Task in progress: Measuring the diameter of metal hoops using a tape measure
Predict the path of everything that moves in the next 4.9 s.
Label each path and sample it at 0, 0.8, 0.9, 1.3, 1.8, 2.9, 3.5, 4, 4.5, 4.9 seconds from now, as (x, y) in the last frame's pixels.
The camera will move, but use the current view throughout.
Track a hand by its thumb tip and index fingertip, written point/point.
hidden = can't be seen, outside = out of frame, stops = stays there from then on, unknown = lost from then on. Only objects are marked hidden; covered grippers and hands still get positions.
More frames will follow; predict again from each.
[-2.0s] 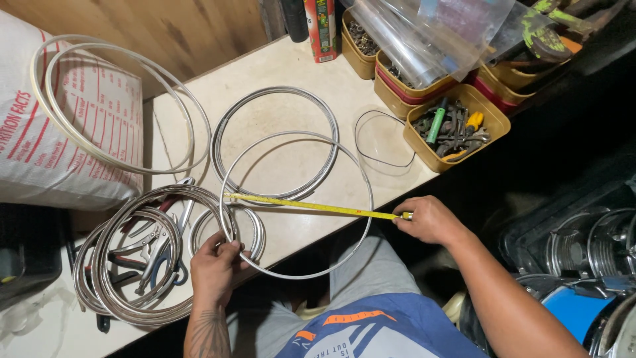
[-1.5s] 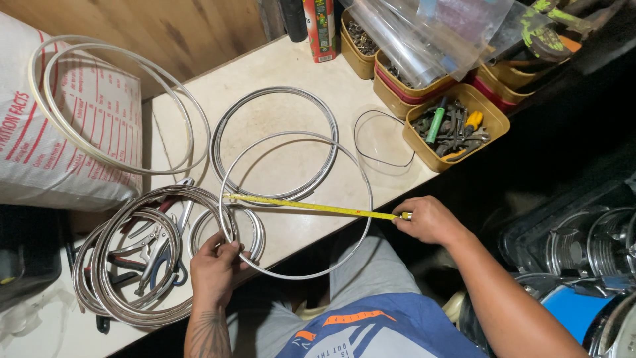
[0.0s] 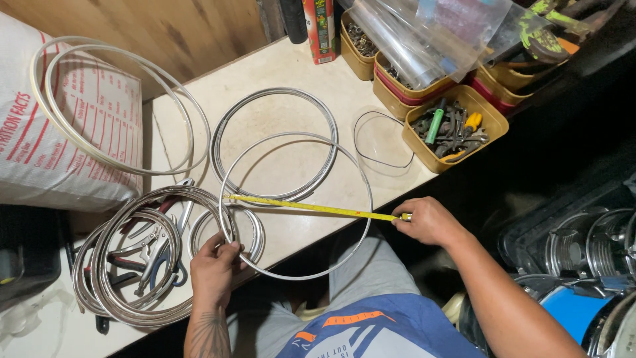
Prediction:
yellow tape measure: (320, 209) (321, 208) (321, 208) (335, 186) (363, 145) (381, 156) (380, 151) (390, 143) (387, 146) (373, 144)
thin silver metal hoop: (295, 205) (296, 205) (296, 205) (291, 205) (271, 146) (273, 145) (270, 122) (283, 135) (245, 184) (273, 199)
silver metal hoop: (274, 146) (274, 146) (274, 146) (274, 146) (274, 146) (274, 146) (272, 128) (281, 146) (246, 188) (274, 202)
left hand: (237, 242)/(229, 233) (237, 243)/(227, 232) (237, 243)/(227, 232) (228, 240)/(219, 231) (223, 180)/(212, 170) (217, 170)/(209, 169) (214, 135)/(208, 127) (230, 128)/(232, 122) (165, 160)/(161, 161) (210, 202)/(207, 213)
right hand: (394, 221)/(393, 216) (395, 220)/(394, 215) (395, 221)/(394, 215) (407, 218)/(407, 212) (428, 215)/(429, 208) (437, 224)/(437, 218) (433, 222)/(434, 216) (433, 221)/(437, 213) (429, 222)/(433, 215) (422, 221)/(426, 213)

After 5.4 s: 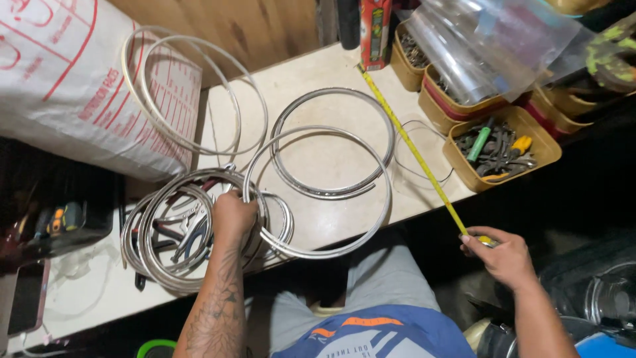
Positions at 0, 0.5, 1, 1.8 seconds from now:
thin silver metal hoop: (316, 191) (318, 191) (318, 192) (319, 168)
silver metal hoop: (317, 193) (319, 192) (319, 193) (320, 170)
left hand: (252, 205)/(248, 201) (248, 203)/(248, 202) (250, 194)/(245, 194) (261, 164)/(260, 161)

